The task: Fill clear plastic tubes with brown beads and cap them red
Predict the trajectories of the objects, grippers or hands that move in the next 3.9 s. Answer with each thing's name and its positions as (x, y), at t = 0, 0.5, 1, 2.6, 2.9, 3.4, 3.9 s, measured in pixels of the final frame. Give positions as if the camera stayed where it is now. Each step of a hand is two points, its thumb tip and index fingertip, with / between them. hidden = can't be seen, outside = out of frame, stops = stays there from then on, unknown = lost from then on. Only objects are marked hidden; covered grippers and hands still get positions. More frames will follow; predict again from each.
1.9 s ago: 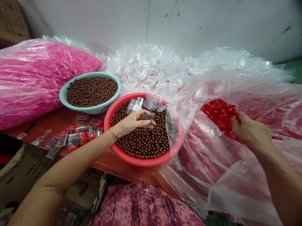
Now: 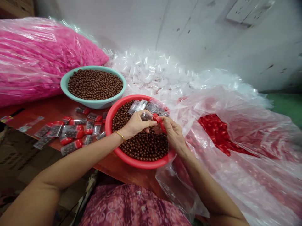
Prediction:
clear plastic tube: (147, 117) (150, 121) (152, 125) (77, 121) hidden hidden hidden
red plastic cap: (157, 119) (153, 118) (155, 122) (84, 118) hidden hidden hidden
clear plastic tube: hidden hidden hidden hidden (142, 109) (140, 111) (144, 116)
left hand: (159, 123)/(152, 120) (154, 130)/(154, 126) (153, 134)/(151, 131) (87, 122)/(82, 121) (120, 111)/(122, 111) (139, 111)/(134, 109) (145, 121)/(143, 114)
right hand: (161, 120)/(156, 121) (158, 125)/(151, 114) (159, 131)/(154, 115) (208, 136)/(207, 132) (206, 138)/(205, 138) (211, 130)/(211, 127) (144, 111)/(146, 118)

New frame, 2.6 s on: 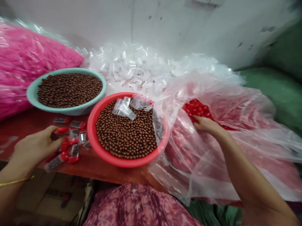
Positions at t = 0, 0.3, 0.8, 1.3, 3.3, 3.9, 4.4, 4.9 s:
clear plastic tube: hidden (123, 108) (124, 110) (126, 115) (137, 125) stops
red plastic cap: hidden hidden hidden hidden (209, 111) (169, 115) (150, 125) (144, 121)
left hand: (65, 133)/(60, 134) (99, 115)/(103, 114) (123, 110)/(118, 109) (128, 119)/(125, 113) (138, 130)/(140, 129) (138, 132)/(140, 125) (138, 131)/(139, 125) (138, 133)/(139, 128)
right hand: (193, 121)/(192, 118) (192, 124)/(192, 124) (194, 115)/(195, 112) (123, 110)/(128, 117) (206, 116)/(203, 114) (167, 120)/(163, 118) (147, 118)/(145, 119) (139, 113)/(142, 118)

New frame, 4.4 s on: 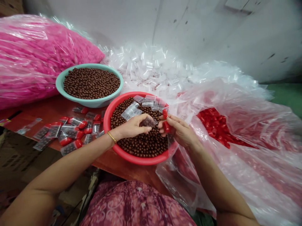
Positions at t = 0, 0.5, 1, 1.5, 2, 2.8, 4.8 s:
clear plastic tube: (149, 122) (150, 124) (149, 125) (147, 127) (149, 132) (147, 123) hidden
red plastic cap: (166, 126) (160, 121) (158, 122) (153, 125) (153, 130) (152, 120) hidden
clear plastic tube: hidden hidden hidden hidden hidden (132, 114) (145, 118)
left hand: (152, 130)/(154, 125) (153, 132)/(153, 127) (152, 132)/(150, 128) (149, 135)/(147, 131) (146, 137)/(146, 134) (154, 132)/(150, 128) (143, 122)/(140, 123)
right hand: (165, 118)/(161, 120) (157, 113)/(158, 118) (155, 114)/(153, 120) (151, 118)/(147, 120) (151, 126)/(141, 117) (153, 116)/(151, 112) (186, 121)/(182, 120)

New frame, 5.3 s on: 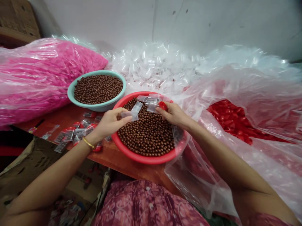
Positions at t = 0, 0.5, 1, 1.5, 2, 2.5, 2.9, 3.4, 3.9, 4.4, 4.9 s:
clear plastic tube: (130, 116) (140, 131) (146, 125) (153, 119) (154, 121) (155, 124) (154, 121) (154, 121) (153, 124) (152, 125) (152, 129)
red plastic cap: (163, 106) (157, 115) (202, 119) (191, 121) (182, 112) (166, 116) (161, 120) (164, 115) (159, 120) (158, 123) (156, 128)
left hand: (132, 118)/(131, 117) (137, 131)/(140, 130) (140, 125)/(140, 128) (156, 125)/(154, 119) (157, 125)/(157, 121) (158, 134)/(160, 125) (157, 130)/(157, 122) (156, 128)/(158, 123) (156, 131)/(156, 125) (157, 131)/(152, 129) (156, 135)/(150, 133)
right hand: (155, 108)/(160, 113) (150, 117)/(151, 121) (187, 120)/(182, 122) (187, 123)/(180, 121) (181, 114)/(176, 113) (169, 112)/(171, 114) (162, 123)/(161, 119) (164, 119)/(158, 114) (159, 124)/(152, 117) (157, 129)/(153, 119) (157, 124)/(155, 128)

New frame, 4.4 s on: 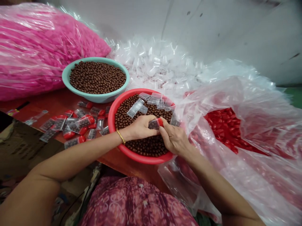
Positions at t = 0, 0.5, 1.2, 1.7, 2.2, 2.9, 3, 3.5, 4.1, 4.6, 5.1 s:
clear plastic tube: (154, 124) (153, 127) (156, 132) hidden hidden hidden hidden hidden hidden hidden hidden
red plastic cap: (160, 122) (158, 127) (162, 132) hidden hidden hidden hidden hidden hidden hidden hidden
clear plastic tube: (143, 109) (143, 109) (143, 109) (143, 109) (145, 110) (140, 124) (140, 123) (138, 124) (157, 117) (152, 118) (157, 122)
red plastic cap: hidden hidden hidden hidden hidden (238, 136) (234, 136) (232, 137) (222, 131) (196, 124) (196, 126)
left hand: (159, 131)/(154, 128) (157, 134)/(151, 131) (158, 137)/(155, 133) unknown
right hand: (160, 129)/(155, 118) (161, 124)/(156, 128) (175, 108)/(155, 99) (214, 131)/(213, 127) unknown

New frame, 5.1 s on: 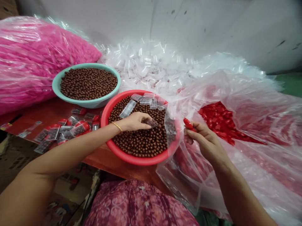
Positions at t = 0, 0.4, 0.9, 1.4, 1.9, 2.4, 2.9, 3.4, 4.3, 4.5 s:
clear plastic tube: (151, 122) (153, 120) (151, 123) (148, 118) (147, 116) (147, 118) (147, 127) (148, 129) (149, 127) (149, 129)
red plastic cap: (188, 124) (176, 118) (160, 117) (164, 108) (160, 123) (161, 112) (155, 119) (155, 115) (152, 125) (151, 128)
left hand: (150, 129)/(153, 125) (159, 131)/(156, 123) (155, 133)/(156, 127) (153, 126)/(153, 118) (150, 125)/(150, 118) (151, 128)/(152, 121) (144, 136)/(149, 134) (145, 136)/(150, 133) (149, 135)/(148, 131) (148, 137)/(146, 134)
right hand: (185, 131)/(184, 128) (173, 126)/(172, 125) (154, 128)/(157, 123) (160, 114)/(158, 114) (157, 124)/(151, 115) (158, 117)/(160, 113) (150, 126)/(148, 125) (153, 120)/(151, 118) (156, 133)/(151, 116) (155, 136)/(151, 120)

